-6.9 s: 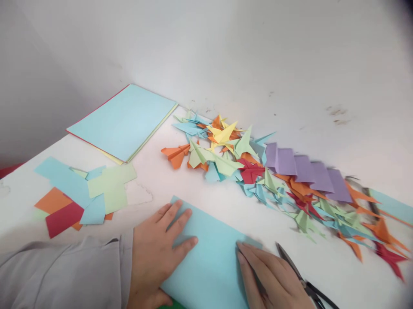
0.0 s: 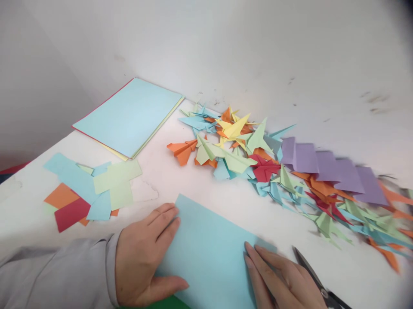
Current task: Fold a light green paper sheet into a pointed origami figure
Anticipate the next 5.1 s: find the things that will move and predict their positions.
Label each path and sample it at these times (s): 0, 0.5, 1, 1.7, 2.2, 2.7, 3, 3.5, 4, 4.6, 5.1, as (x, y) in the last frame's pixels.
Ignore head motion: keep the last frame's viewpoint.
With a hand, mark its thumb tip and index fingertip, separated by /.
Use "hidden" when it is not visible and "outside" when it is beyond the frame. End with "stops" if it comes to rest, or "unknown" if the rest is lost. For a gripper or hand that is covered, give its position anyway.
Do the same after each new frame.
light blue paper sheet: (213, 262) (217, 268) (211, 260) (210, 253) (210, 259) (210, 261) (210, 265) (210, 268) (210, 264) (211, 268) (217, 289)
left hand: (182, 280)/(184, 223) (182, 237)/(177, 228) (195, 243)/(200, 222) (189, 251)/(214, 230) (185, 253)/(214, 227) (198, 253)/(214, 236) (197, 254)/(216, 238) (197, 251)/(212, 235) (195, 246)/(205, 236) (153, 272)/(152, 225) (154, 288)/(178, 253)
right hand: (248, 264)/(246, 245) (242, 266)/(244, 245) (225, 286)/(242, 250) (230, 265)/(237, 249) (229, 274)/(229, 236) (231, 264)/(222, 235) (234, 257)/(220, 231) (218, 262)/(205, 237) (210, 268)/(202, 226) (211, 272)/(197, 238) unknown

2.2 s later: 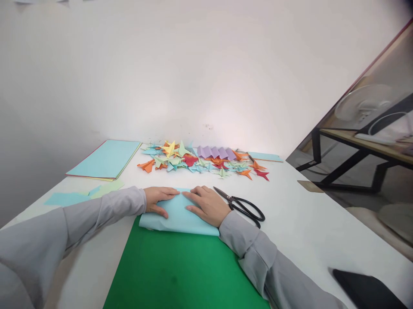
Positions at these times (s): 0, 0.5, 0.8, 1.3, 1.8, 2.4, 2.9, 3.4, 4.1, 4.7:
left hand: (166, 217)/(178, 198) (171, 210)/(179, 201) (171, 211)/(180, 201) (171, 211)/(178, 201) (170, 210)/(175, 203) (145, 210)/(141, 201) (148, 216)/(159, 211) (151, 219)/(160, 228) (177, 211)/(185, 195) (170, 235)/(188, 228)
right hand: (187, 208)/(183, 194) (186, 203)/(181, 196) (185, 197)/(177, 191) (180, 205)/(171, 197) (178, 211)/(170, 196) (179, 212)/(169, 203) unknown

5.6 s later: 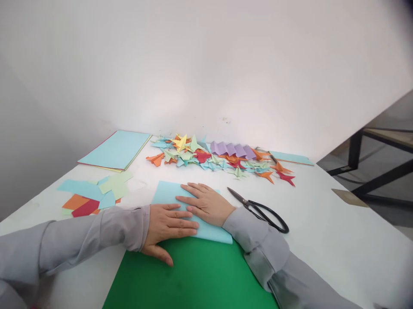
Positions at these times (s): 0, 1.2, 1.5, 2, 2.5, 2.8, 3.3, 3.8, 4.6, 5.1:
light blue paper sheet: (190, 212) (185, 207) (183, 208) (187, 208) (190, 208) (191, 207) (191, 208) (188, 209) (187, 206) (189, 198)
left hand: (175, 269)/(200, 234) (184, 223)/(189, 225) (182, 236)/(195, 232) (178, 253)/(197, 232) (205, 268)/(224, 240) (217, 279)/(237, 246) (211, 281)/(232, 242) (161, 267)/(184, 230) (174, 227)/(178, 226) (178, 229)/(181, 225)
right hand: (187, 208)/(177, 198) (191, 216)/(178, 195) (190, 210)/(177, 195) (188, 204)/(178, 195) (189, 207)/(179, 194) (189, 204)/(179, 194) (188, 205)/(179, 195) (188, 205)/(178, 195) (204, 197)/(198, 190) (187, 225)/(189, 226)

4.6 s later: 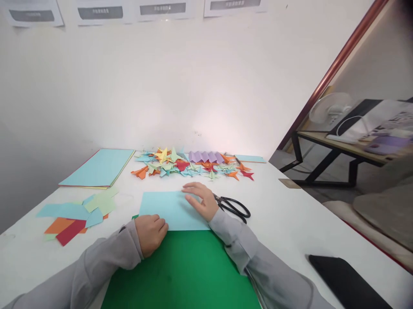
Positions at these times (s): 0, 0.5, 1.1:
left hand: (162, 232)/(166, 231) (165, 233)/(168, 228) (166, 217)/(169, 220)
right hand: (184, 199)/(179, 195) (173, 227)/(175, 228) (173, 219)/(174, 223)

